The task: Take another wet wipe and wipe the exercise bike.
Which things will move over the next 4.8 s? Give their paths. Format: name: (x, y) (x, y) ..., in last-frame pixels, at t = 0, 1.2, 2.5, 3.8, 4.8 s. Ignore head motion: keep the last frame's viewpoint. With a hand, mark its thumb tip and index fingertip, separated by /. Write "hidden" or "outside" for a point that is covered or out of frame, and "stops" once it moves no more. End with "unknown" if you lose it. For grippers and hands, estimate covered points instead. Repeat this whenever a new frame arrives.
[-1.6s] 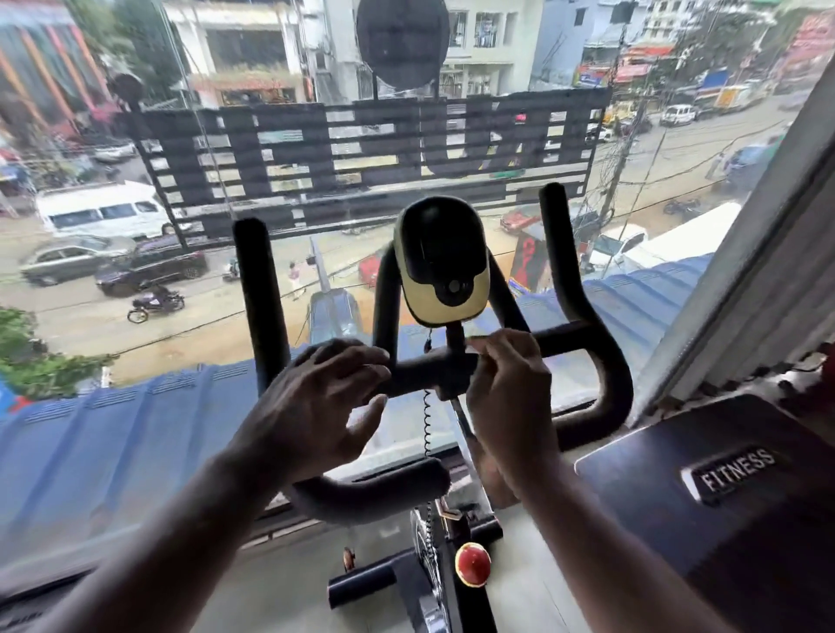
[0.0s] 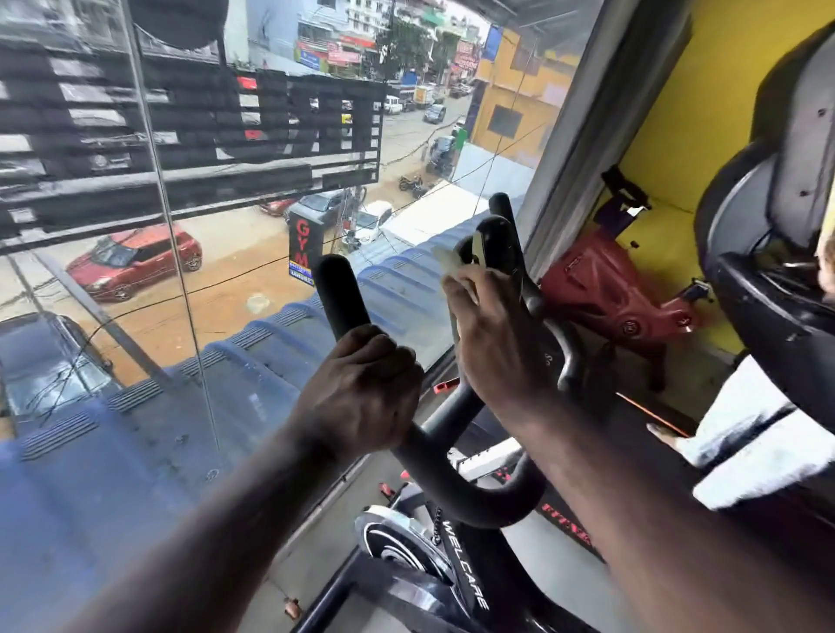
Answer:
white wet wipe: (447, 261) (497, 341) (285, 273) (324, 289) (311, 310)
left hand: (409, 362)/(402, 384) (406, 365)/(398, 390) (268, 321)/(275, 309) (265, 323)/(269, 313) (284, 262)/(301, 244)
right hand: (471, 314)/(453, 286) (513, 367)/(501, 347) (320, 280)/(297, 270) (298, 207)/(305, 265) (346, 336)/(325, 309)

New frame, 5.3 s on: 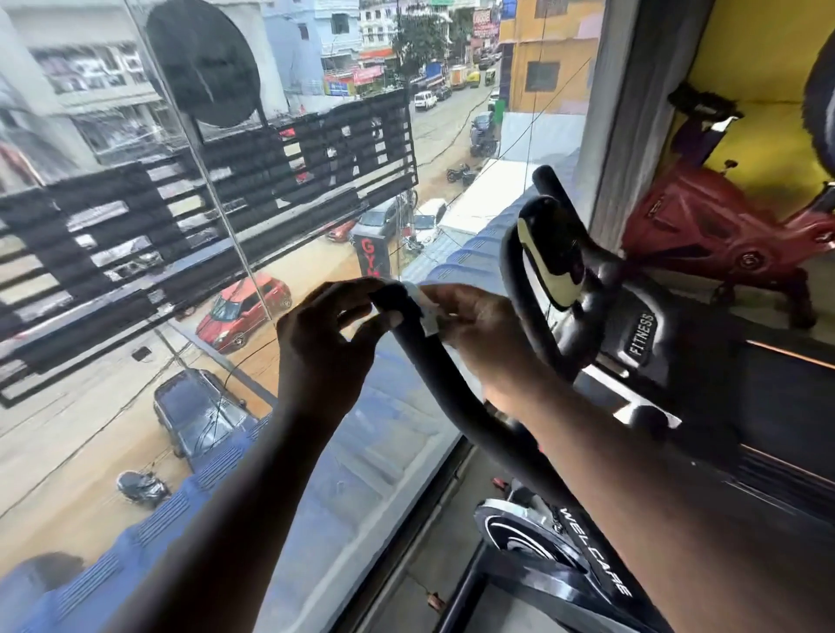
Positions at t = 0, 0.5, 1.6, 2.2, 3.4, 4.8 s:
white wet wipe: (425, 311) (437, 334) (469, 411) (614, 459) (613, 420) (643, 404)
left hand: (393, 316)/(386, 284) (386, 318)/(385, 291) (443, 354)/(431, 336) (506, 403)/(485, 396) (546, 398)/(499, 413) (539, 406)/(501, 424)
right hand: (428, 312)/(419, 303) (442, 358)/(435, 365) (482, 426)/(469, 418) (642, 515)/(606, 462) (619, 416)/(621, 427) (651, 390)/(629, 401)

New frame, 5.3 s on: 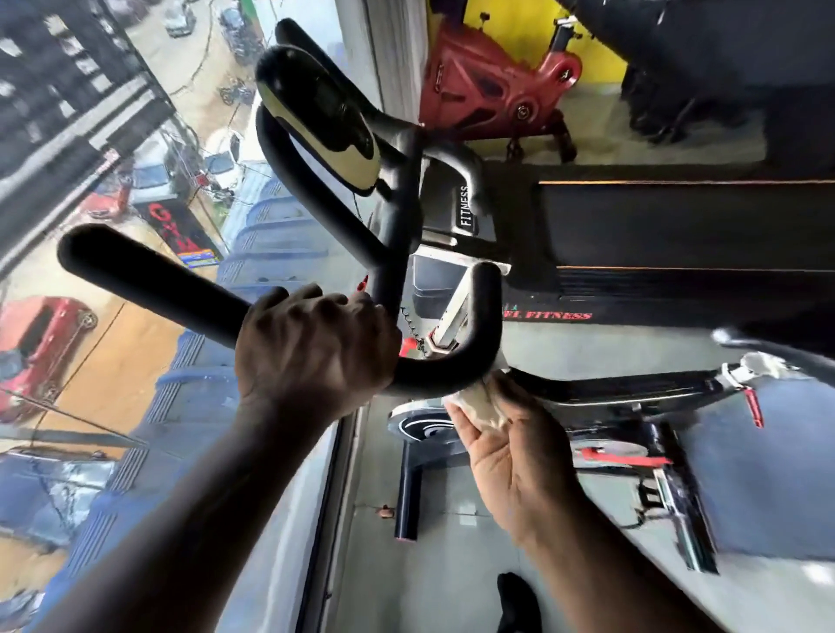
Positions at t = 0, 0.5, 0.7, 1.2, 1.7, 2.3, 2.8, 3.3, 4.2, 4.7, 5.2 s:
white wet wipe: (474, 322) (473, 397) (472, 386) (306, 397) (436, 348) (434, 305) (283, 205) (282, 162) (391, 222) (397, 195) (296, 50)

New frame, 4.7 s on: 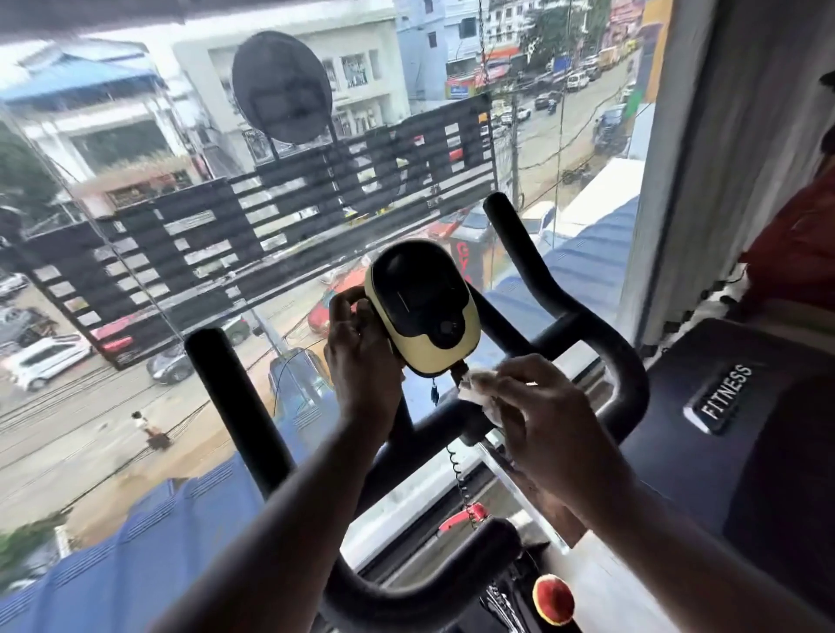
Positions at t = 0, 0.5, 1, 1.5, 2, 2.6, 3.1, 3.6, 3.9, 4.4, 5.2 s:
white wet wipe: (472, 388) (397, 258) (420, 239) (412, 241) (393, 249) (459, 281) (437, 317) (447, 323) (442, 319) (382, 318) (404, 287)
left hand: (360, 299)/(376, 303) (360, 309)/(379, 305) (361, 313)/(377, 312) (360, 309)/(377, 309) (357, 310)/(375, 309) (360, 310)/(376, 307) (370, 323)/(374, 306) (393, 411)/(352, 336) (392, 409)/(351, 335) (388, 410)/(347, 335) (390, 431)/(349, 350)
right hand: (500, 398)/(482, 373) (419, 267)/(410, 257) (443, 262)/(417, 237) (448, 266)/(412, 236) (426, 263)/(397, 248) (474, 290)/(468, 271) (456, 346)/(442, 335) (455, 329)/(457, 315) (447, 336)/(443, 328) (400, 340)/(383, 329) (426, 295)/(421, 287)

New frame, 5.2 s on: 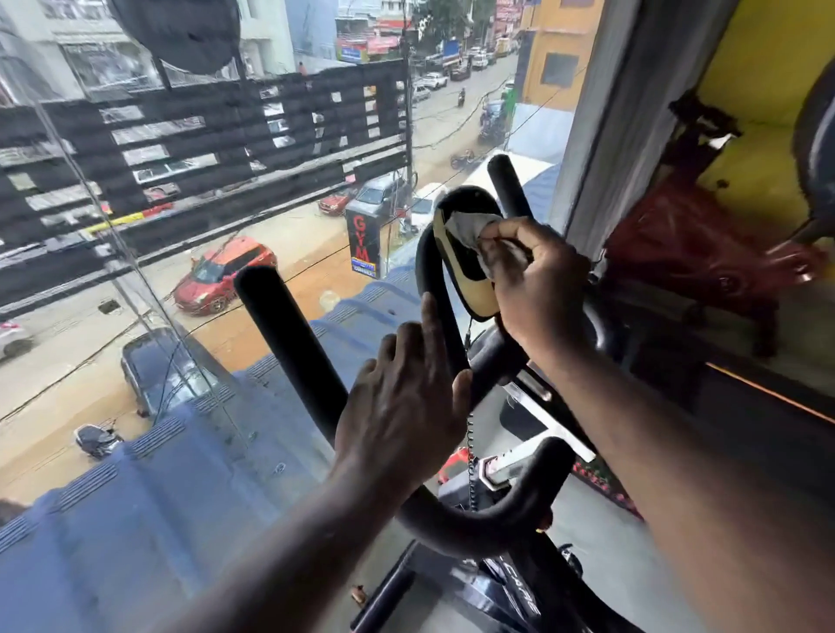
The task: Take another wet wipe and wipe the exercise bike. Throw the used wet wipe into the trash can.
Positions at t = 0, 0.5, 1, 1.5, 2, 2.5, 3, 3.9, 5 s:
white wet wipe: (470, 231) (489, 212) (485, 212) (447, 236) (510, 277) (485, 189) (487, 319) (756, 496) hidden
left hand: (470, 368)/(421, 293) (475, 382)/(426, 297) (482, 381)/(434, 292) (488, 388)/(441, 292) (483, 382)/(436, 291) (478, 378)/(432, 331) (480, 379)/(434, 344) (715, 503)/(712, 484) unknown
right hand: (494, 239)/(489, 231) (495, 235)/(495, 224) (503, 229)/(500, 219) (466, 237)/(446, 229) (520, 305)/(518, 292) (508, 215)/(501, 196) (489, 335)/(488, 325) (784, 530)/(814, 542) unknown

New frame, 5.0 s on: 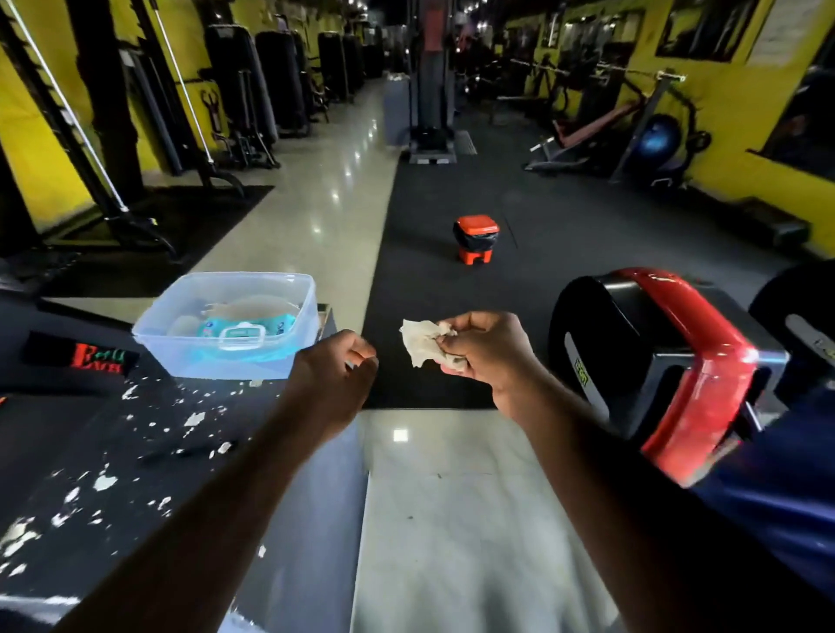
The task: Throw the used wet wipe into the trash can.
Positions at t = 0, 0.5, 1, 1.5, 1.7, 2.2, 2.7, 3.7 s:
white wet wipe: (428, 343) (452, 249) (470, 182) (462, 151) (472, 139) (490, 127) (487, 135) (488, 190)
left hand: (372, 356)/(373, 353) (413, 233)/(410, 233) (443, 169)/(440, 171) (437, 142)/(434, 142) (451, 133)/(449, 132) (474, 119)/(471, 124) (474, 129)/(472, 131) (475, 179)/(474, 179)
right hand: (438, 344)/(439, 333) (459, 244)/(464, 239) (473, 177)/(479, 178) (464, 144)/(468, 146) (476, 132)/(479, 133) (493, 125)/(495, 124) (489, 132)/(491, 132) (492, 190)/(490, 187)

